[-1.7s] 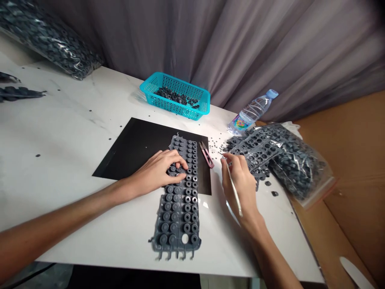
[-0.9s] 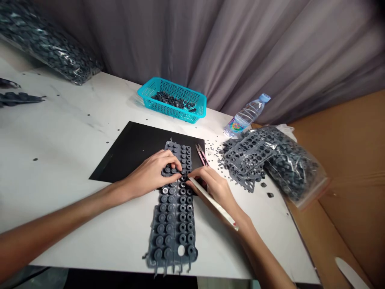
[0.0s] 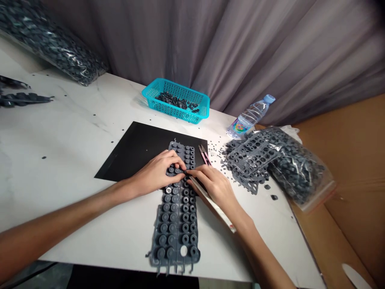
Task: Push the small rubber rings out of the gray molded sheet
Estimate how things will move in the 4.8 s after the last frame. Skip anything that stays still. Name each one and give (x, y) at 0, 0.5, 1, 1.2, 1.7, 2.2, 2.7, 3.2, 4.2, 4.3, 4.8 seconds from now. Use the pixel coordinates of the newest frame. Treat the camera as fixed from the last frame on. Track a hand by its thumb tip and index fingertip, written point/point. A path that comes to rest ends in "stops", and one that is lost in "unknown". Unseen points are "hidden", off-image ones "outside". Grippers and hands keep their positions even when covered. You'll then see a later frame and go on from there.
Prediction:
white stick tool: (211, 203) (207, 208) (219, 202) (216, 206) (215, 205) (212, 204) (209, 210) (210, 212) (216, 203) (214, 205) (211, 210)
right hand: (190, 180)/(189, 173) (191, 178)/(190, 171) (197, 180)/(195, 177) (192, 183)/(192, 180) (192, 182)/(193, 180) (192, 178)/(194, 177) (190, 179)/(190, 173) (199, 173)/(200, 165) (192, 182)/(192, 180) (191, 181)/(192, 178) (191, 181)/(189, 172)

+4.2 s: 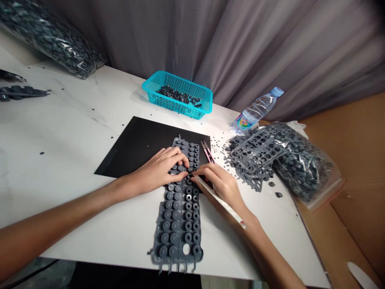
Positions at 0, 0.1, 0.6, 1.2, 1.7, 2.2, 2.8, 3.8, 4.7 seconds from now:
white stick tool: (220, 201) (218, 203) (214, 208) (238, 183) (227, 193) (222, 195) (217, 204) (222, 199) (207, 205)
right hand: (194, 179)/(195, 177) (194, 178)/(195, 175) (193, 178)/(192, 169) (227, 162)/(228, 157) (202, 175)/(202, 171) (196, 179)/(196, 176) (193, 177)/(192, 169) (196, 181)/(197, 177) (200, 171)/(199, 164)

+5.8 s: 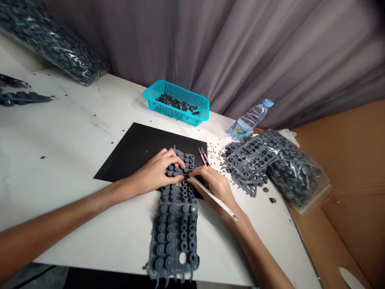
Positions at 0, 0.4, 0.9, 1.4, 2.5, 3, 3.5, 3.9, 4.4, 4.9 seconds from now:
white stick tool: (212, 197) (210, 200) (206, 207) (219, 196) (206, 207) (236, 185) (220, 182) (216, 187) (213, 188) (208, 196)
left hand: (182, 176)/(184, 169) (182, 177)/(184, 169) (182, 177)/(185, 170) (182, 178)/(184, 170) (182, 178)/(185, 170) (183, 178)/(184, 171) (182, 167)/(183, 162) stops
right hand: (192, 181)/(191, 177) (190, 179)/(191, 175) (189, 177)/(190, 170) (199, 176)/(198, 170) (189, 177)/(189, 170) (227, 166)/(227, 161) (196, 171)/(196, 169) (192, 176)/(193, 173) (192, 174)/(193, 172) (190, 171)/(189, 167)

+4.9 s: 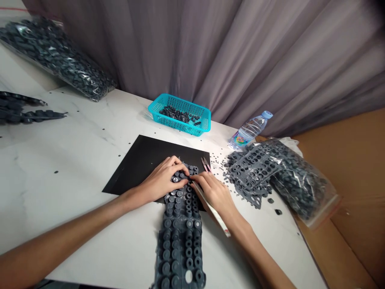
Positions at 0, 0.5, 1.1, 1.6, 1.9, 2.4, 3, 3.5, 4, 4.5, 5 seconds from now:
white stick tool: (212, 208) (217, 206) (214, 206) (209, 213) (229, 199) (228, 198) (215, 197) (212, 201) (207, 207) (214, 201) (212, 201)
right hand: (193, 182)/(192, 178) (197, 185)/(197, 184) (194, 185)/(194, 181) (194, 183)/(193, 177) (216, 171)/(217, 164) (210, 177)/(209, 171) (194, 181)/(195, 180) (194, 179)/(192, 173) (194, 179)/(193, 173) (195, 184)/(195, 180) (194, 181)/(193, 174)

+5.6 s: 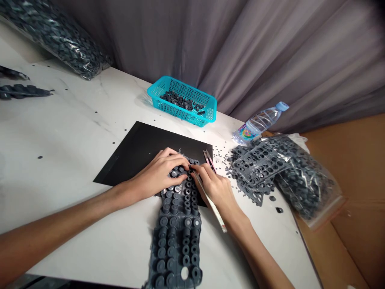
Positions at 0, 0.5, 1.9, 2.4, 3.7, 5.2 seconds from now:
white stick tool: (211, 203) (208, 196) (214, 188) (209, 194) (213, 190) (227, 193)
left hand: (185, 175)/(189, 171) (185, 175)/(189, 171) (186, 176)/(192, 162) (186, 177)/(193, 162) (186, 178)/(194, 163) (181, 169)/(185, 156)
right hand: (195, 173)/(193, 167) (202, 166)/(201, 160) (196, 169)/(195, 166) (194, 168)/(194, 162) (196, 170)/(194, 164) (217, 170)/(219, 171)

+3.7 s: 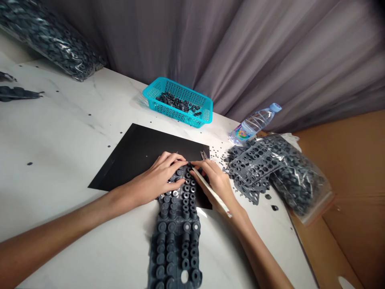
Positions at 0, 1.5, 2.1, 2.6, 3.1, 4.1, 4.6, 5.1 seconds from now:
gray molded rubber sheet: (178, 222) (178, 220) (179, 220) (179, 219) (178, 220) (177, 186) (179, 161) (178, 161)
white stick tool: (211, 191) (224, 194) (223, 186) (208, 153) (217, 174) (219, 180) (215, 185) (213, 224)
pink thread snips: (204, 156) (206, 164) (209, 159) (191, 136) (194, 137) stops
left hand: (184, 180)/(191, 165) (179, 171)/(182, 158) (176, 170)/(181, 160) (176, 170)/(180, 160) (175, 170)/(178, 162) (181, 140)/(180, 134) (179, 123)/(179, 118) (167, 199)/(167, 191)
right hand: (194, 172)/(192, 165) (214, 171)/(216, 172) (217, 166)/(216, 166) (201, 139)/(199, 139) (198, 156)/(195, 144) (200, 162)/(200, 159) (197, 166)/(194, 164) (184, 201)/(179, 199)

